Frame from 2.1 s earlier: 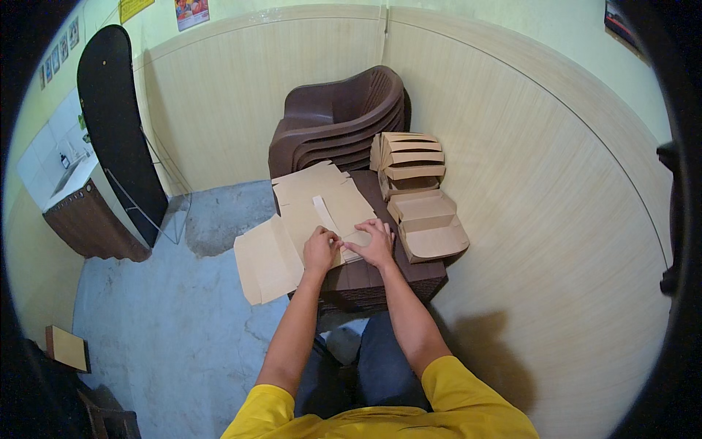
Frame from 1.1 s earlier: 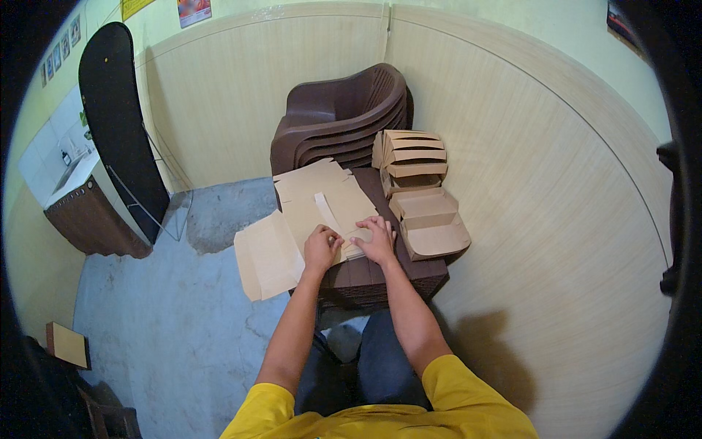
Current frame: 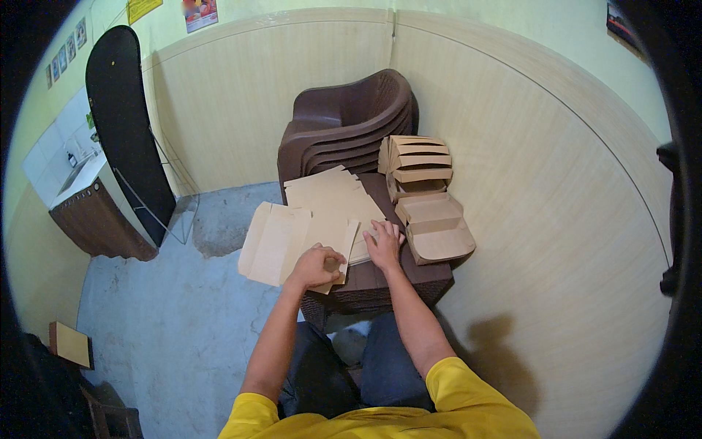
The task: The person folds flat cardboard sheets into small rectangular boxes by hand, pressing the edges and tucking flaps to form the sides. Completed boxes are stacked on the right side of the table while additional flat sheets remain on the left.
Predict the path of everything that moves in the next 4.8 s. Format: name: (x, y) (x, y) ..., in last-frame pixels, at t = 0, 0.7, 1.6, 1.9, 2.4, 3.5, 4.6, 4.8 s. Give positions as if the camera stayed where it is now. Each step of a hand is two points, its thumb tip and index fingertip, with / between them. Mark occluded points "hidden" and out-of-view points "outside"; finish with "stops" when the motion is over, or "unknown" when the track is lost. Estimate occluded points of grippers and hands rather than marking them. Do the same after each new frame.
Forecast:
brown cardboard box blank: (298, 248) (299, 247) (298, 251) (298, 247) (297, 249) (307, 237) (299, 250) (313, 265)
left hand: (340, 271)/(340, 260) (345, 234)/(354, 212) (344, 241)/(343, 221) (345, 238)/(340, 216) (341, 239)/(338, 220) (349, 252)/(347, 247) (337, 252)/(337, 242) (344, 234)/(341, 227)
right hand: (364, 234)/(371, 222) (359, 240)/(359, 226) (360, 246)/(356, 233) (355, 245)/(352, 229) (355, 246)/(353, 224) (359, 237)/(362, 234) stops

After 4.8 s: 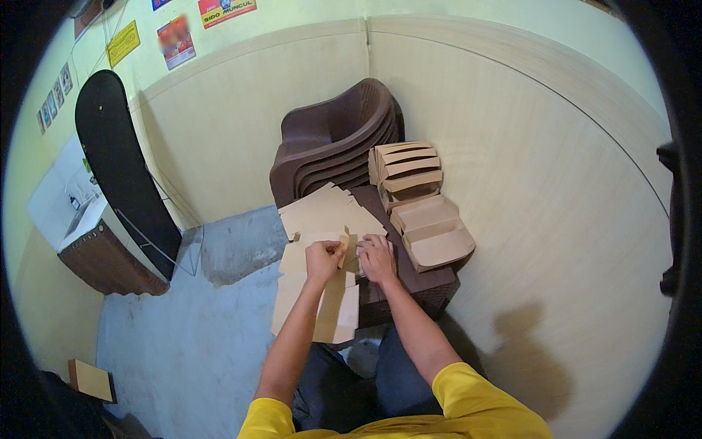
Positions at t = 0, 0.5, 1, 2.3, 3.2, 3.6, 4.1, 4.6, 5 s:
brown cardboard box blank: (316, 285) (322, 286) (323, 286) (324, 285) (328, 282) (328, 282) (332, 277) (328, 244) (329, 247)
left hand: (342, 251)/(339, 244) (342, 259)/(343, 252) (343, 259)/(342, 249) (346, 266)/(330, 240) (346, 273)/(342, 253) (345, 272)/(341, 254) (350, 270)/(340, 257) (343, 259)/(332, 243) (344, 268)/(334, 250)
right hand: (361, 251)/(360, 244) (351, 259)/(360, 245) (348, 255)/(362, 253) (363, 269)/(371, 273) (355, 271)/(362, 267) (353, 267)/(361, 265) (366, 282)/(372, 274) (366, 246)/(371, 235) (370, 254)/(374, 241)

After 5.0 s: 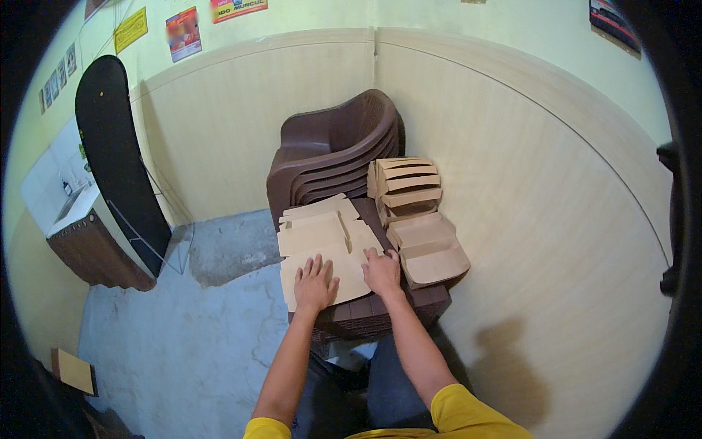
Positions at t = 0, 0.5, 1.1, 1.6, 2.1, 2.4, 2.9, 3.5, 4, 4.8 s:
brown cardboard box blank: (322, 258) (323, 261) (321, 262) (323, 263) (323, 261) (322, 258) (324, 256) (318, 265) (317, 262) (304, 266)
left hand: (337, 280)/(328, 261) (349, 284)/(349, 266) (347, 274)/(345, 258) (347, 276)/(348, 262) (348, 275)/(347, 261) (347, 277)/(348, 262) (339, 272)/(342, 260) (302, 293)/(298, 285) (320, 307)/(312, 292) (322, 282)/(318, 282)
right hand: (364, 267)/(369, 255) (357, 273)/(361, 261) (357, 288)/(355, 274) (357, 263)/(361, 263) (356, 281)/(364, 279) (351, 264)/(358, 263) (350, 276)/(353, 267) (330, 276)/(337, 261) (342, 275)/(333, 264) (331, 275)/(330, 262)

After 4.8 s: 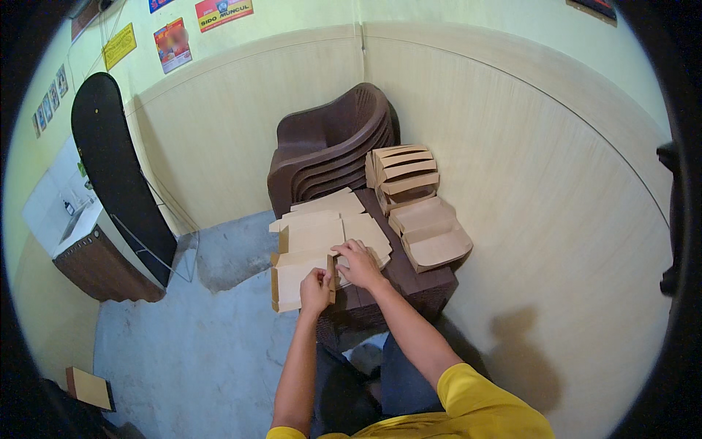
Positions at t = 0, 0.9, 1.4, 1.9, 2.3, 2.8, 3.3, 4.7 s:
left hand: (329, 273)/(325, 274) (334, 271)/(333, 258) (334, 270)/(334, 259) (333, 270)/(333, 259) (332, 269)/(332, 259) (333, 271)/(333, 260) (334, 268)/(330, 254) (334, 258)/(334, 254)
right hand: (337, 267)/(336, 253) (342, 263)/(348, 259) (339, 246)/(343, 245) (336, 255)/(344, 255) (342, 273)/(351, 266) (338, 256)/(347, 254) (339, 251)/(350, 239) (341, 247)/(344, 237)

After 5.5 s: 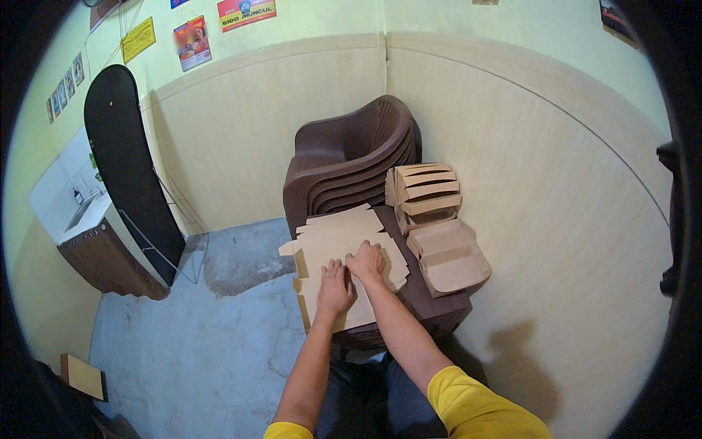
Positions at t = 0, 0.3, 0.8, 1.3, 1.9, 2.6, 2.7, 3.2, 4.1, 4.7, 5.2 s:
brown cardboard box blank: (327, 281) (333, 292) (335, 293) (336, 294) (338, 291) (338, 304) stops
right hand: (349, 257)/(365, 249) (357, 257)/(364, 257) (349, 267)/(349, 264) (352, 274)/(359, 267) (350, 250)/(366, 239) (362, 259)/(368, 250) (361, 258)/(367, 249) (354, 245)/(362, 243) (354, 258)/(361, 251) (356, 251)/(363, 252) (345, 255)/(355, 248)

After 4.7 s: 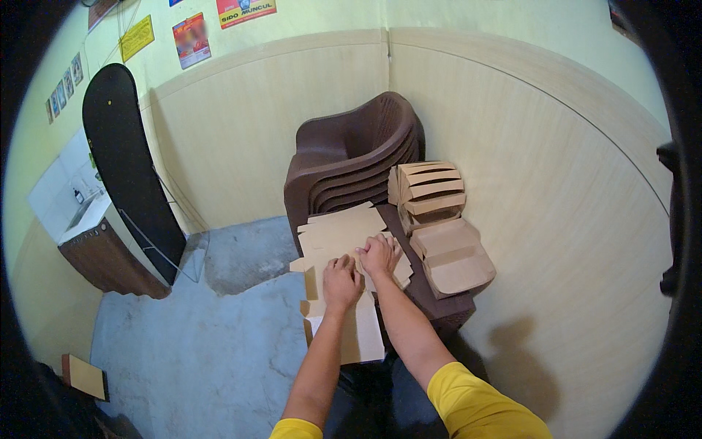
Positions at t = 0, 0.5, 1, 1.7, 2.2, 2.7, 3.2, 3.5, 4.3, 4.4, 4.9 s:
brown cardboard box blank: (340, 303) (339, 301) (342, 310) (333, 308) (330, 314) (330, 313) (334, 308) (337, 305) (353, 310) stops
left hand: (356, 272)/(352, 260) (350, 267)/(343, 255) (344, 278)/(311, 274) (371, 290)/(317, 268) (339, 280)/(301, 265) (325, 272)/(305, 266) (321, 260)/(307, 266) (313, 263)/(312, 257) (318, 267)/(312, 261) (319, 270)/(311, 257) (323, 271)/(307, 255)
right hand: (358, 251)/(366, 252) (347, 256)/(358, 248) (363, 252)/(363, 249) (359, 271)/(353, 257) (352, 288)/(343, 274) (350, 287)/(349, 273) (354, 280)/(354, 271) (356, 268)/(356, 264) (368, 265)/(370, 250) (368, 264)/(370, 249) (371, 260)/(374, 246)

